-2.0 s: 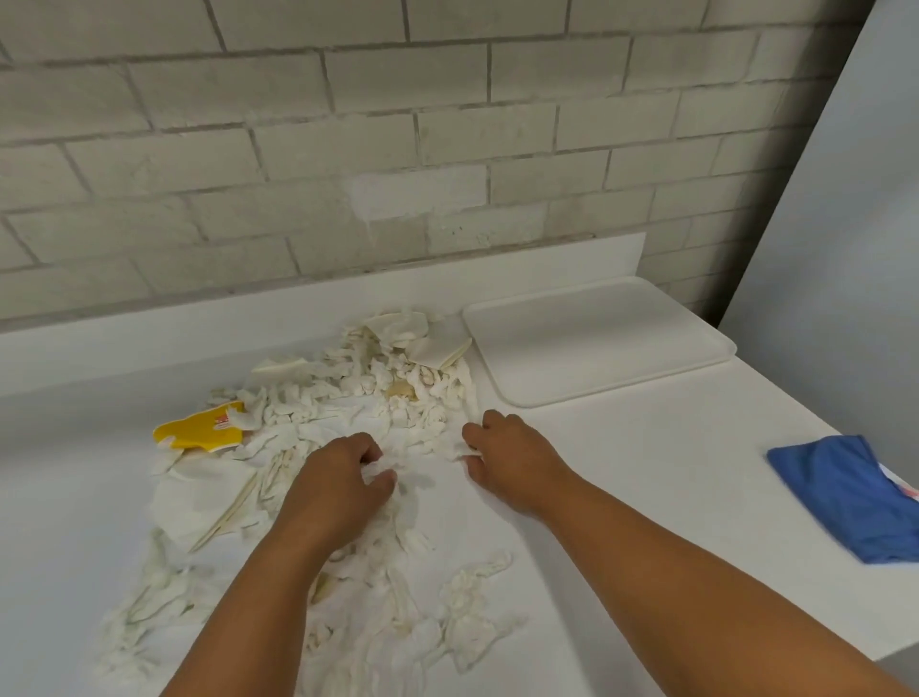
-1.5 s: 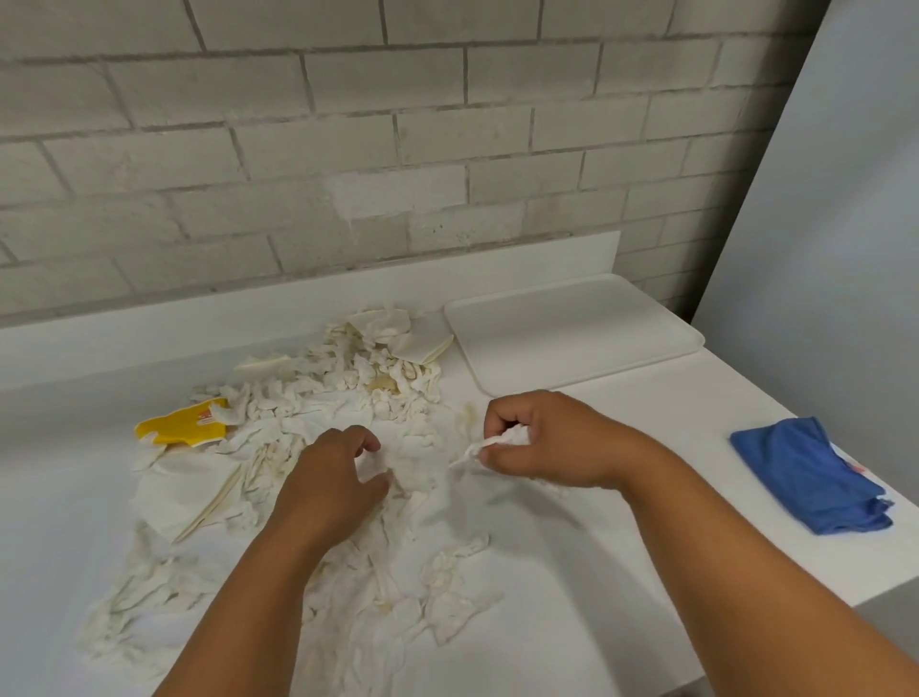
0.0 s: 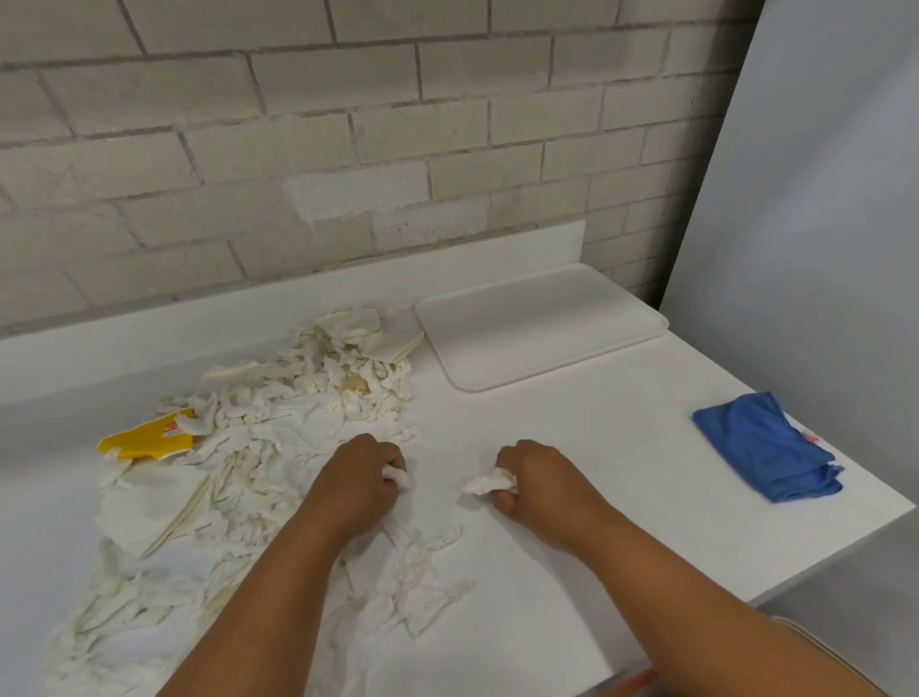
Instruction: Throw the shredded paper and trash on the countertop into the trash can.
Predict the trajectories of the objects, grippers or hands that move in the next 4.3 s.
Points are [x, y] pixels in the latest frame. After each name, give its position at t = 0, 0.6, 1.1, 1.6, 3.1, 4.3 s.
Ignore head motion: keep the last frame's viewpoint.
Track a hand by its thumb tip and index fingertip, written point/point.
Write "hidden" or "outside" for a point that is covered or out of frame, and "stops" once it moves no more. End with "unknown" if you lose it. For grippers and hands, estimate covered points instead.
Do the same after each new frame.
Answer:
small crumpled white tissue: [491, 483] [608, 450] [854, 497] outside hidden hidden
long torn white tissue strip: [398, 481] [447, 396] [762, 455] outside hidden hidden
twisted white tissue shreds: hidden hidden hidden [783, 641] [746, 522] hidden
left hand: [389, 477]/[406, 486] [457, 365]/[466, 353] [780, 423]/[798, 408] outside [805, 500]/[808, 502] [332, 493]/[333, 478]
right hand: [495, 484]/[503, 479] [580, 455]/[590, 473] [802, 490]/[821, 512] outside [813, 504]/[816, 523] [399, 507]/[385, 511]

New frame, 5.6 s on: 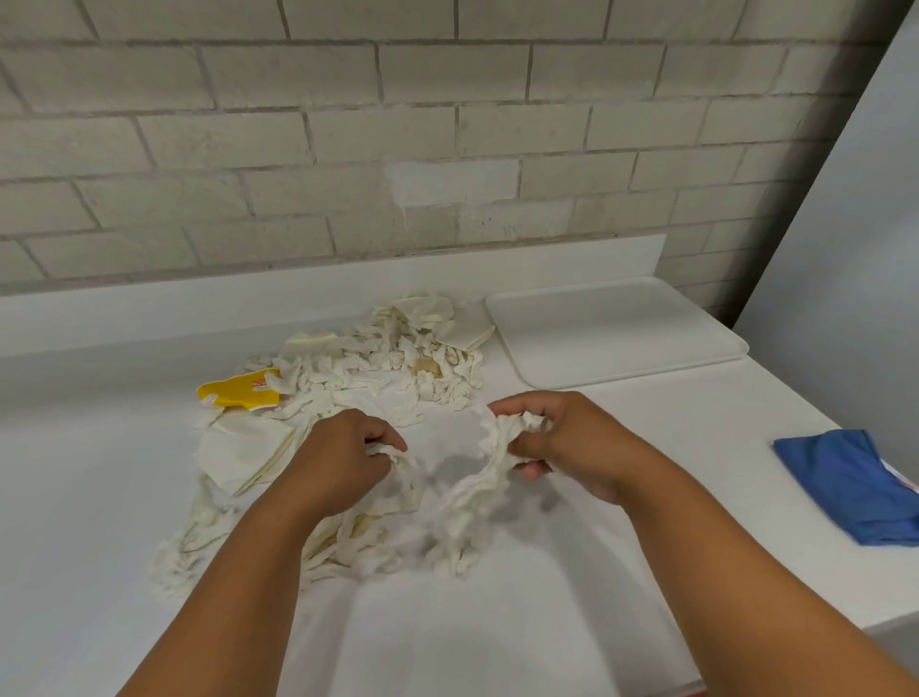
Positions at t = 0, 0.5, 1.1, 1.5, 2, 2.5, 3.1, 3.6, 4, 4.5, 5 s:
crumpled white tissue shreds: [491, 460] [519, 424] [532, 431] [586, 453] [800, 513] outside outside outside hidden hidden hidden
left hand: [384, 454]/[408, 449] [402, 456]/[409, 461] [421, 445]/[422, 408] [516, 436]/[523, 411] [775, 490]/[792, 468] outside outside outside outside [826, 514]/[822, 504] [448, 471]/[450, 455]
right hand: [504, 449]/[482, 415] [531, 433]/[517, 419] [508, 424]/[508, 405] [570, 436]/[575, 437] [787, 499]/[791, 498] outside outside outside outside [880, 552]/[872, 541] [495, 550]/[478, 486]

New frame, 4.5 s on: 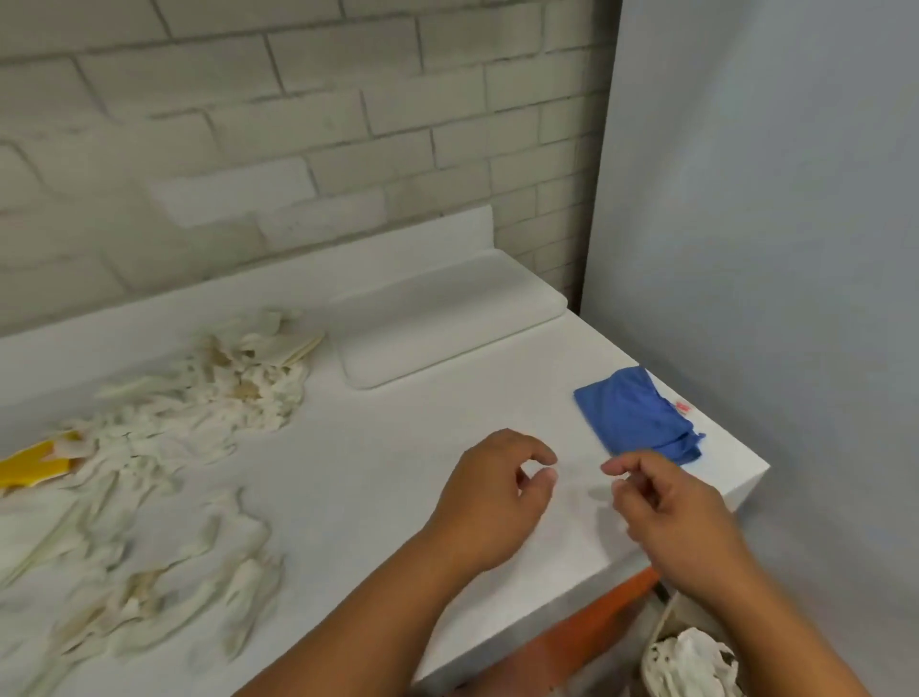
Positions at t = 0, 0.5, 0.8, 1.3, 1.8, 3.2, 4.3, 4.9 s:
wad of stained white paper shreds: [165, 596] [165, 596] [87, 622] [95, 591] [68, 598] [224, 531] [471, 483] [807, 591]
left hand: [557, 463]/[561, 452] [207, 510]/[214, 492] [86, 679]/[88, 548] [82, 583]/[87, 556] [127, 567]/[105, 558] [136, 579]/[164, 497] [431, 478]/[447, 462] [737, 574]/[746, 545]
right hand: [615, 484]/[601, 477] [253, 582]/[246, 516] [179, 622]/[139, 521] [188, 555]/[190, 550] [98, 610]/[100, 554] [262, 530]/[236, 482] [503, 480]/[497, 458] [805, 605]/[796, 570]

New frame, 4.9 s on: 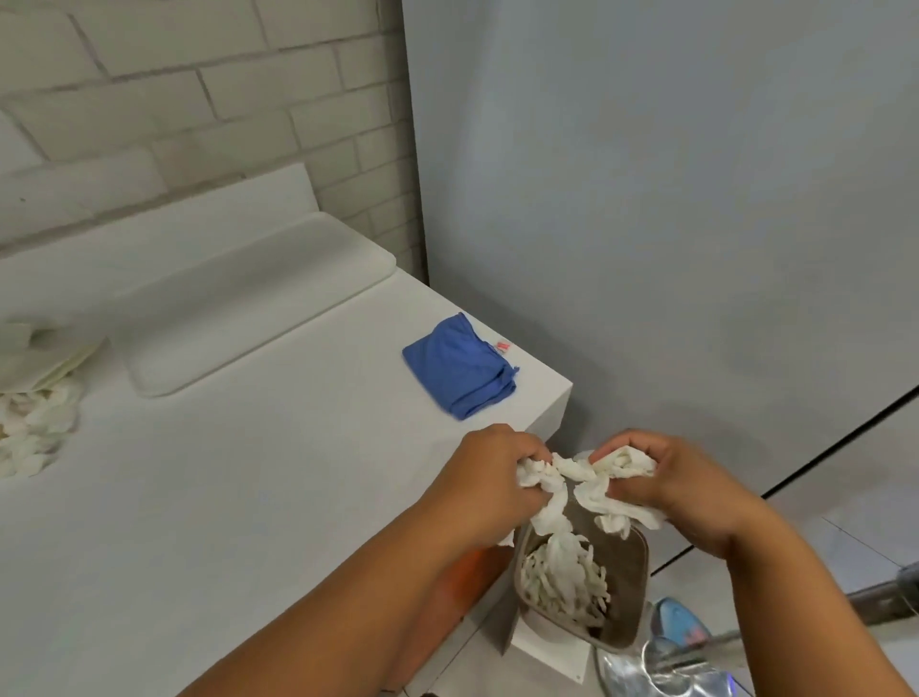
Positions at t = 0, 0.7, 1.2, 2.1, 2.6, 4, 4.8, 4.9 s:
wad of stained white paper shreds: [584, 489] [608, 546] [592, 561] hidden hidden hidden hidden hidden
left hand: [547, 487]/[554, 460] [587, 539]/[584, 525] [589, 499]/[601, 486] [134, 497]/[154, 468] outside outside outside outside
right hand: [601, 497]/[592, 470] [621, 552]/[620, 542] [638, 495]/[632, 486] [251, 473]/[228, 463] outside outside outside outside/[4, 567]

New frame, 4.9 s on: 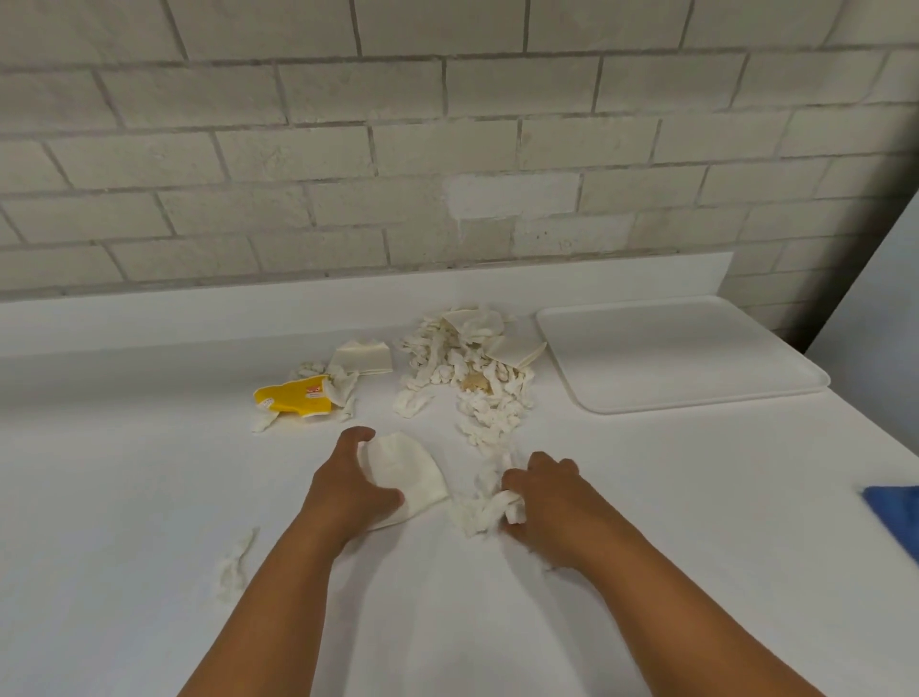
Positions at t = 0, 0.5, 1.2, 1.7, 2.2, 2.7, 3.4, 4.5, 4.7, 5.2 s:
folded white paper napkin: [401, 476] [476, 436] [691, 473] outside outside outside hidden hidden hidden hidden
tangle of white paper strips: [491, 504] [601, 490] [876, 532] outside outside outside hidden hidden hidden hidden
clump of white paper scraps: [491, 414] [491, 414] [491, 414] [491, 414] [491, 414] [491, 414] [491, 414] [491, 414] [491, 414] [494, 488]
left hand: [403, 494]/[376, 432] [489, 455]/[461, 387] [730, 510]/[706, 416] outside outside outside outside [404, 559]/[353, 481] [363, 564]/[297, 518] [379, 488]/[400, 423]
right hand: [502, 515]/[503, 494] [604, 478]/[602, 487] [873, 504]/[862, 503] outside outside outside outside [484, 466]/[496, 399] [466, 449]/[481, 388] [462, 442]/[449, 444]

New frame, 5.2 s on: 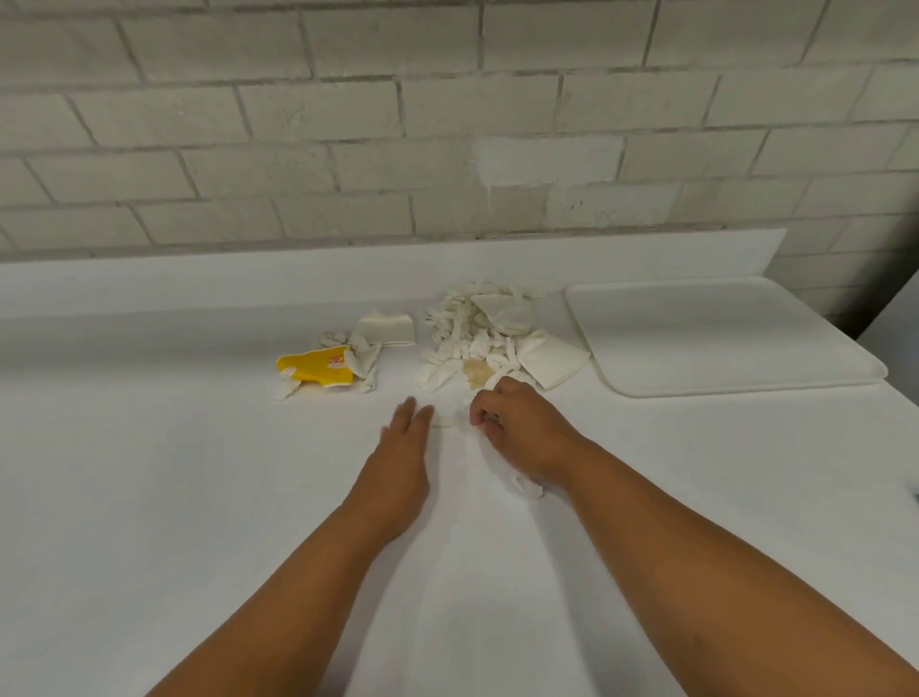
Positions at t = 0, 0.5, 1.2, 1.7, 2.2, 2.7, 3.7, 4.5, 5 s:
clump of white paper scraps: [517, 467] [513, 467] [510, 475] [578, 462] [735, 485] outside outside outside hidden
small wad of white paper scraps: [435, 374] [429, 417] [429, 464] [482, 461] [574, 455] outside outside hidden hidden
left hand: [399, 461]/[422, 397] [438, 387]/[446, 372] [425, 475]/[420, 465] [497, 477]/[490, 444] [587, 454]/[575, 452] outside outside outside [707, 488]/[735, 490]
right hand: [486, 419]/[472, 421] [520, 504]/[490, 432] [522, 493]/[511, 464] [564, 490]/[567, 459] [699, 508]/[706, 489] outside outside outside [790, 537]/[770, 518]

